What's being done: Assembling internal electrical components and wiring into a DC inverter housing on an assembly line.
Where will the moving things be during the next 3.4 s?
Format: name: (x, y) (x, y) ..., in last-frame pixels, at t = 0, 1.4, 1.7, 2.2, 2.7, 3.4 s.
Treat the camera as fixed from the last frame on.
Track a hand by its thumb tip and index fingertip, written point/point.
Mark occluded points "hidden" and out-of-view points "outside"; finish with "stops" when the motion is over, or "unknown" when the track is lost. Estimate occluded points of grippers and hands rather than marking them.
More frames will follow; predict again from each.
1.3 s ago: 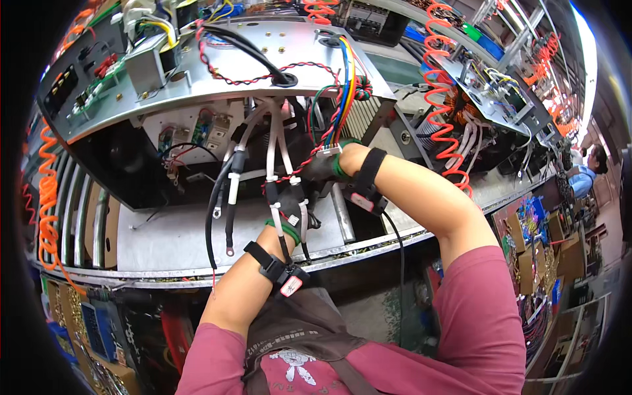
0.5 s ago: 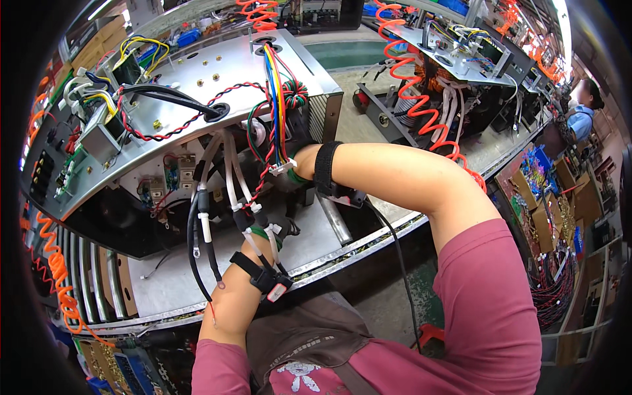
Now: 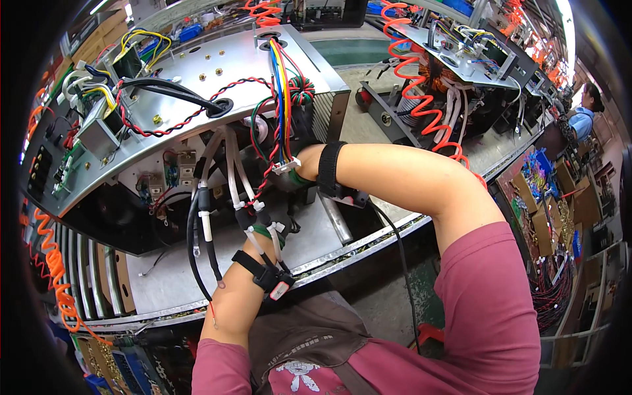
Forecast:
left hand: (288, 193)/(290, 177) (283, 210)/(278, 194) (278, 211)/(269, 196) (278, 209)/(270, 193) (290, 185)/(283, 169) (292, 187)/(299, 184)
right hand: (295, 180)/(301, 177) (306, 196)/(302, 191) (298, 209)/(295, 201) (305, 192)/(301, 188) (294, 192)/(293, 190) (372, 180)/(374, 167)

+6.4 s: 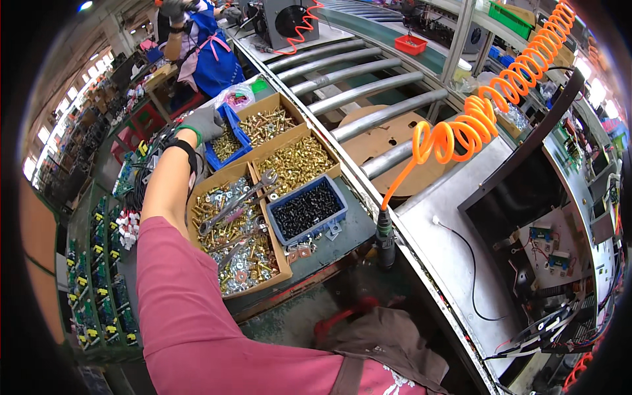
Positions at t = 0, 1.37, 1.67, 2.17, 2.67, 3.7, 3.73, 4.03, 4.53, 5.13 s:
bundle of white and black cables: (545, 330) (545, 330) (545, 330) (545, 330) (545, 330) (553, 308) (555, 312) (538, 292) (528, 293) (520, 277)

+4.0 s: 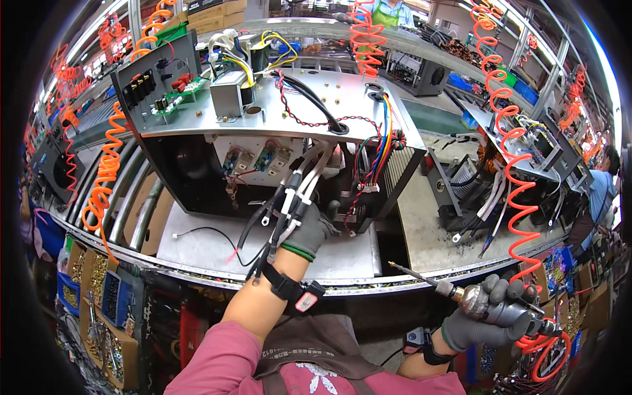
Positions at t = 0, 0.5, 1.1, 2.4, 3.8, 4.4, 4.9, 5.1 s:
silver pneumatic screwdriver: (494, 308) (492, 308) (481, 307) (466, 307) (429, 279) (413, 269) (382, 258) (380, 258)
bundle of white and black cables: (294, 193) (293, 202) (281, 199) (288, 198) (297, 204) (302, 204) (316, 209) (316, 210)
small brass screw: (392, 264) (385, 270) (378, 273) (369, 277) (334, 252) (324, 243) hidden hidden
left hand: (308, 177)/(318, 175) (295, 217)/(304, 216) (288, 231)/(281, 217) (343, 280)/(345, 258) (322, 244)/(324, 243) (325, 243)/(327, 248) (342, 226)/(342, 233) (342, 224)/(341, 235)
right hand: (534, 315)/(529, 284) (533, 309)/(529, 279) (523, 309)/(518, 281) (505, 308)/(504, 278) (465, 278)/(468, 246) (438, 264)/(443, 235) (376, 253)/(398, 225) (372, 253)/(395, 225)

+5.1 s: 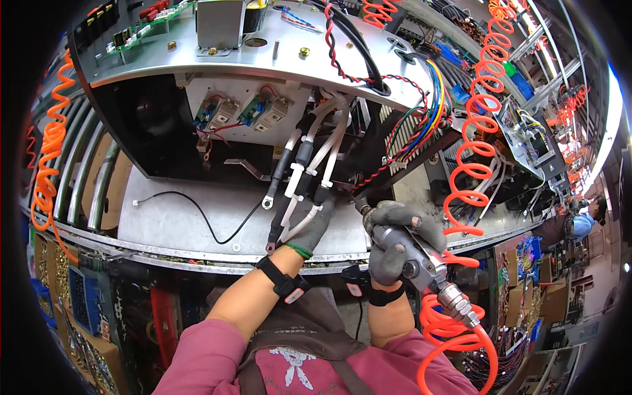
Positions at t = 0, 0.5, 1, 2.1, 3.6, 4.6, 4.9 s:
silver pneumatic screwdriver: (405, 251) (404, 248) (386, 267) (381, 233) (352, 263) (434, 275) (406, 276)
bundle of white and black cables: (304, 173) (304, 173) (299, 170) (339, 163) (336, 157) (296, 157) (291, 158)
left hand: (333, 191)/(328, 202) (330, 198)/(327, 204) (318, 190)/(320, 176) (333, 157)/(332, 142) (332, 167)/(328, 153) (319, 197)/(316, 181) (339, 187)/(333, 171)
right hand: (396, 245)/(424, 214) (395, 246)/(422, 213) (366, 253)/(391, 232) (351, 207)/(377, 175) (325, 237)/(334, 225) (460, 261)/(451, 247) (419, 257)/(410, 256)

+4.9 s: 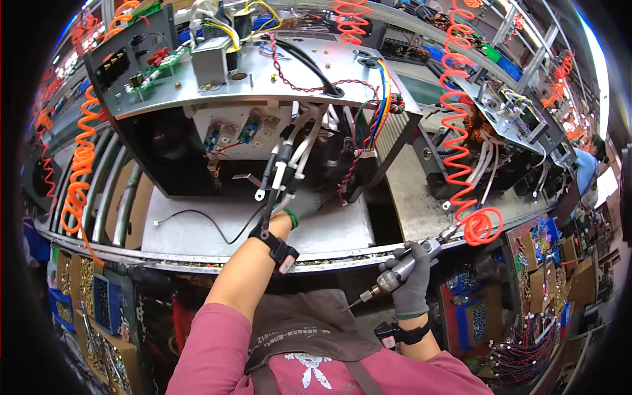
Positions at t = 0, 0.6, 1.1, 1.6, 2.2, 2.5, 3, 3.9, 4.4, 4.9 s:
silver pneumatic screwdriver: (407, 265) (341, 258) (320, 233) (327, 240) (337, 252) (338, 263) (327, 287) (336, 252) (344, 246) (332, 242)
long thin hand screwdriver: hidden (104, 370) (104, 370) (104, 370) (104, 370) (104, 370) (99, 343) (218, 224) (230, 227) (230, 218)
bundle of white and black cables: (283, 166) (300, 174) stops
left hand: (335, 190)/(330, 178) (183, 298)/(169, 269) (90, 296)/(86, 284) (87, 285)/(86, 283) (45, 287)/(49, 278) unknown
right hand: (417, 245)/(409, 245) (336, 261)/(334, 246) (344, 245)/(334, 246) (331, 248)/(332, 225) (347, 268)/(347, 247) (343, 277)/(344, 264) (339, 310)/(333, 286) (341, 264)/(341, 246) (359, 252)/(350, 237) unknown

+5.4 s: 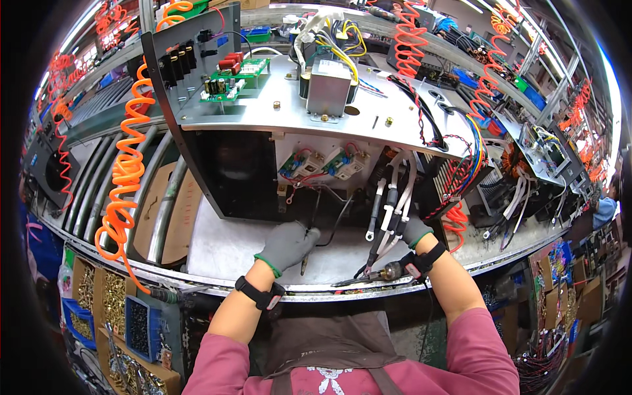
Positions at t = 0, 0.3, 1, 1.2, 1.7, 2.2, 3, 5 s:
silver pneumatic screwdriver: (399, 269) (399, 269) (399, 269) (399, 269) (406, 272) (410, 282) (390, 322) (354, 287)
long thin hand screwdriver: (311, 232) (311, 229) (304, 231) (314, 234) (330, 240) (324, 238) (324, 236) hidden
left hand: (317, 231)/(304, 238) (316, 227)/(305, 234) (309, 223)/(308, 228) (317, 222)/(317, 229) (324, 211)/(334, 225) (342, 233)/(341, 231) (332, 229)/(335, 227) (338, 211)/(330, 212)
right hand: (381, 216)/(379, 210) (383, 218)/(382, 212) (377, 217)/(377, 211) (376, 215)/(376, 208) (395, 270)/(399, 253) (404, 295)/(414, 278) (380, 330)/(382, 322) (345, 271)/(339, 281)

